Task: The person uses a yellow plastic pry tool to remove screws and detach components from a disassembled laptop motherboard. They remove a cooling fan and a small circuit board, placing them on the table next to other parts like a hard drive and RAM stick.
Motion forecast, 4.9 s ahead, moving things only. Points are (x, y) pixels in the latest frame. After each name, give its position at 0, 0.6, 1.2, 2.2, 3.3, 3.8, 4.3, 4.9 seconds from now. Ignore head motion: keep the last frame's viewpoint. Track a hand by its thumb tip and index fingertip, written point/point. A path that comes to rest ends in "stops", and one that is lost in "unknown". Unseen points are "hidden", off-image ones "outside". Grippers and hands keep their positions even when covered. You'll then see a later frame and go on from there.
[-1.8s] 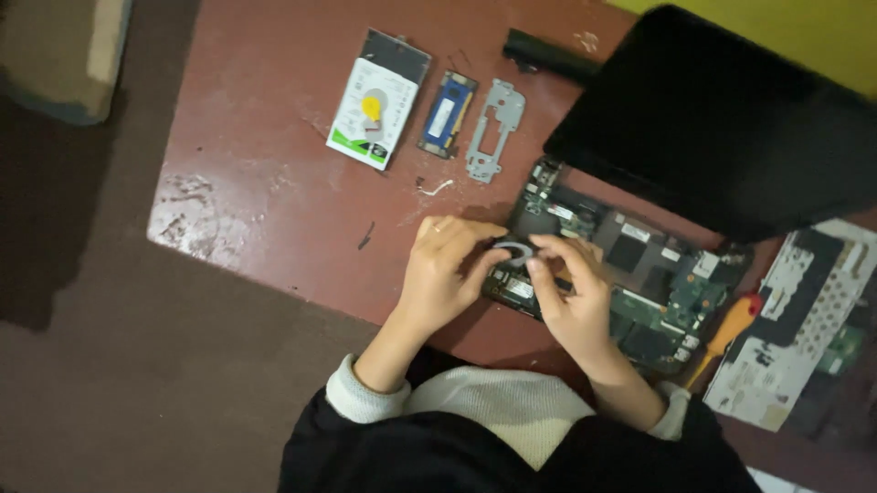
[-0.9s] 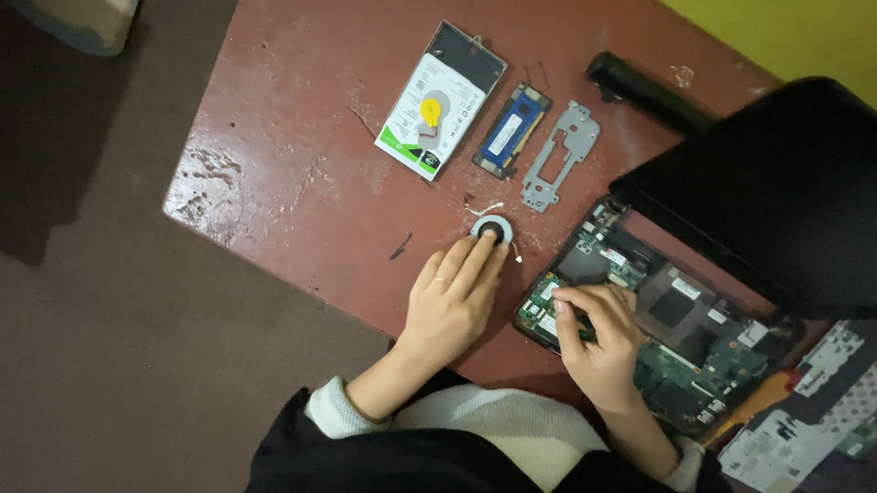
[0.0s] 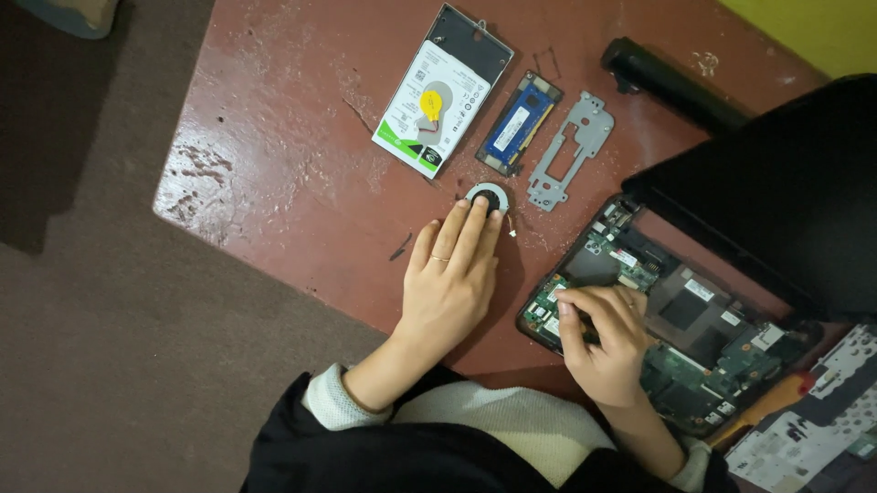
left hand: (493, 253)/(498, 213) (479, 259)/(495, 225) (501, 271)/(527, 245) (563, 344)/(577, 309) (532, 315)/(538, 301) (533, 318)/(545, 300) (536, 311)/(547, 306) (542, 316)/(550, 311)
right hand: (564, 301)/(557, 293) (565, 298)/(556, 286) (692, 339)/(685, 328) (579, 344)/(591, 321) (552, 321)/(556, 312) (548, 320)/(560, 318) (552, 324)/(554, 328) (544, 331)/(554, 327)

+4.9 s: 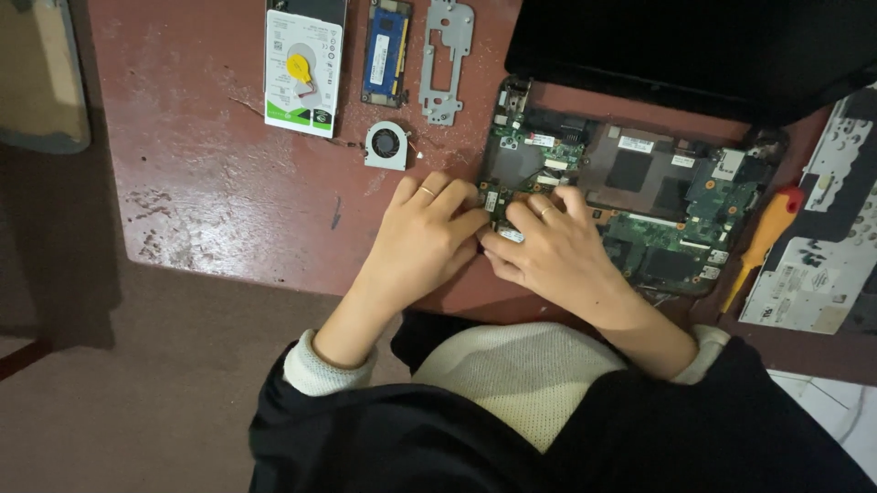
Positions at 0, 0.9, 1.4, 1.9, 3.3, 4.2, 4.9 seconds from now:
small green circuit board: (492, 201) (492, 201) (492, 201) (492, 201) hidden (492, 201) (313, 169)
left hand: (475, 229)/(479, 221) (482, 233)/(481, 218) (490, 238)/(484, 227) (473, 244)/(482, 183) (470, 240)/(487, 184) (463, 233)/(486, 178) (334, 185)/(278, 149)
right hand: (487, 244)/(497, 237) (508, 244)/(507, 226) (499, 245)/(502, 233) (505, 202)/(498, 213) (489, 215)/(502, 203) (494, 219)/(498, 210) (508, 231)/(518, 223)

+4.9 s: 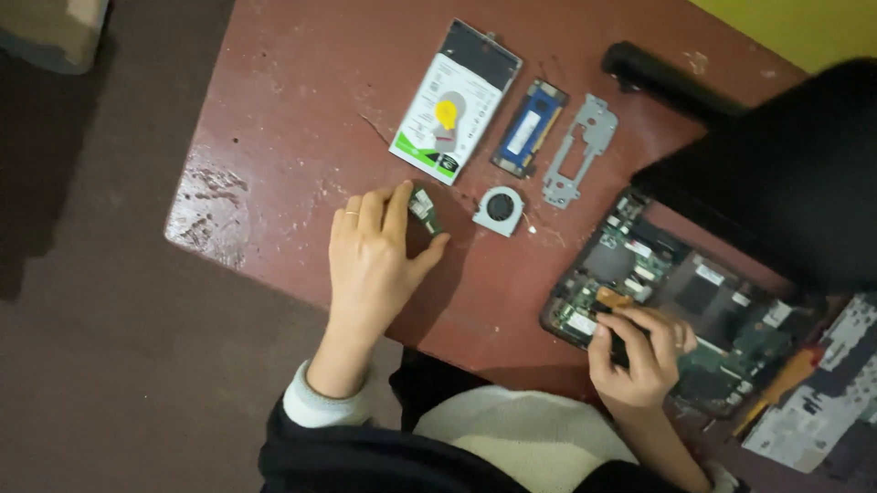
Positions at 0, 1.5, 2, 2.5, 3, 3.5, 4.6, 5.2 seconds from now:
small green circuit board: (423, 210) (420, 187) stops
left hand: (441, 232)/(406, 185) (595, 317)/(600, 314) (599, 329)/(595, 318) (605, 331)/(600, 318) (617, 336)/(610, 335) (631, 340)/(636, 337) (586, 335)/(580, 301) (575, 359)/(581, 301)
right hand: (601, 326)/(601, 317) (747, 384)/(737, 377) (730, 379)/(718, 371) (723, 374)/(712, 366) (718, 375)/(712, 365) (654, 334)/(639, 317) (627, 274)/(619, 275) (627, 293)/(613, 278)

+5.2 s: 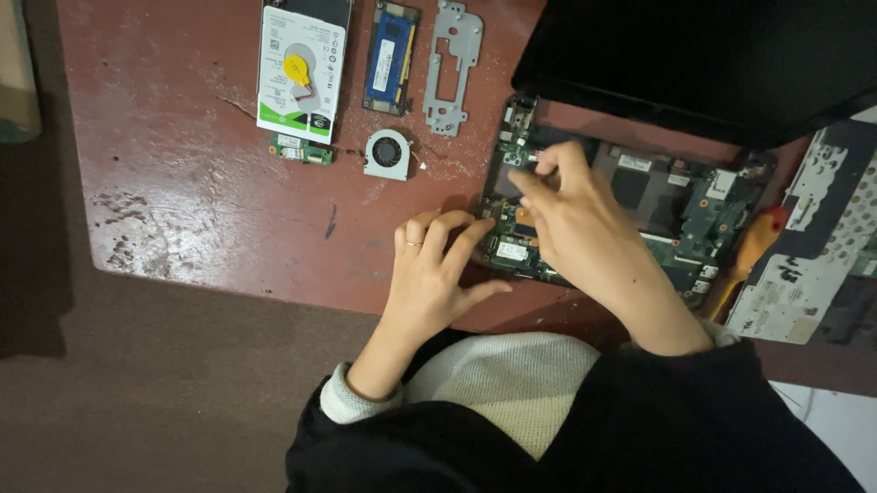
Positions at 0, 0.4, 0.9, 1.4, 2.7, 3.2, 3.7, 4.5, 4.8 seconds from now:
yellow screwdriver tool with red cap: (750, 255) (750, 255) (747, 251) (704, 297) (558, 267) (582, 283) (574, 285) (590, 274) (576, 263)
left hand: (506, 283)/(488, 222) (520, 276)/(495, 222) (526, 279)/(492, 239) (525, 273)/(490, 227) (516, 273)/(541, 235) (567, 288)/(584, 277) (577, 301)/(570, 262) (565, 283)/(587, 263) (576, 278)/(554, 256)
right hand: (532, 201)/(520, 190) (696, 239)/(707, 202) (733, 258)/(780, 229) (688, 285)/(805, 310) (579, 295)/(563, 292) (599, 303)/(577, 286) (561, 335)/(573, 260) (591, 299)/(611, 237) (557, 293)/(594, 236)

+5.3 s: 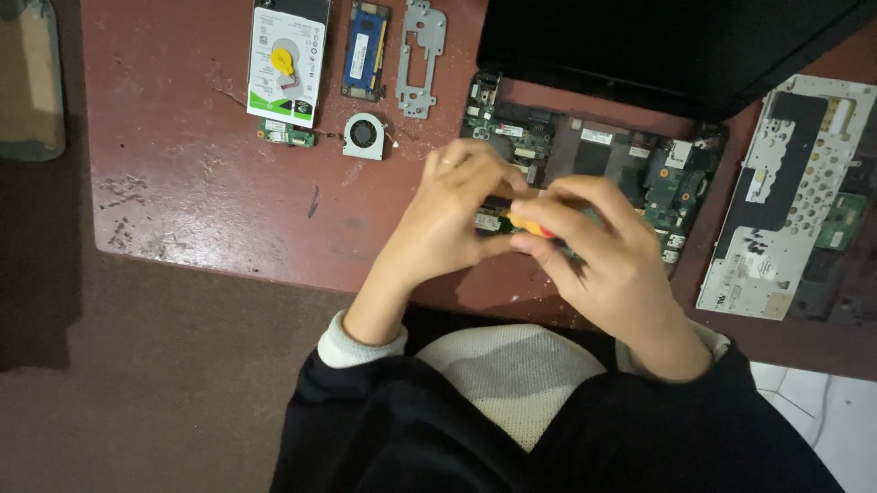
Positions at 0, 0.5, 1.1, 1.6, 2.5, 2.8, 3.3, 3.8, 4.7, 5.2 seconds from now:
yellow screwdriver tool with red cap: (529, 223) (553, 213) (561, 210) (599, 182) (550, 199) (526, 215) (505, 223) (518, 219) (487, 221) (488, 243)
left hand: (533, 248)/(522, 192) (496, 230)/(492, 205) (500, 219)/(495, 209) (412, 181)/(406, 180) (432, 203)/(416, 185) (469, 233)/(450, 196) (468, 231)/(452, 199) (470, 232)/(452, 199) (478, 238)/(448, 206) (483, 247)/(445, 232)
right hand: (517, 239)/(521, 207) (557, 218)/(558, 196) (567, 214)/(576, 197) (612, 186)/(636, 170) (561, 204)/(584, 187) (523, 220)/(545, 211) (499, 223)/(511, 225) (517, 217)/(532, 211) (461, 247)/(502, 212) (476, 261)/(480, 236)

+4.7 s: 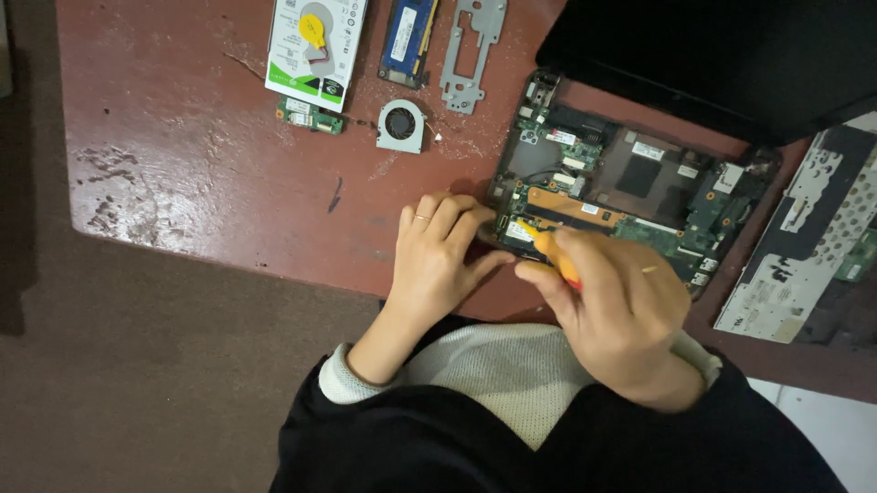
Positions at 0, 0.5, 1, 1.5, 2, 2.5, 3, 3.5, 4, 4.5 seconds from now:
yellow screwdriver tool with red cap: (550, 248) (548, 271) (564, 262) (584, 273) (578, 260) (579, 249) (581, 255) (612, 249) (618, 251) (644, 252)
left hand: (516, 252)/(487, 214) (519, 261)/(480, 242) (540, 264)/(587, 243) (566, 272)/(572, 244) (577, 269)/(559, 232) (567, 263)/(578, 248) (576, 275)/(566, 235) (515, 237)/(523, 223) (519, 241)/(523, 228) (507, 222)/(507, 219)
right hand: (518, 274)/(566, 239) (532, 289)/(540, 265) (565, 289)/(554, 282) (582, 306)/(583, 268) (570, 286)/(580, 247) (584, 275)/(585, 239) (570, 268)/(584, 233) (624, 259)/(639, 240) (630, 261)/(648, 249) (661, 261)/(689, 254)

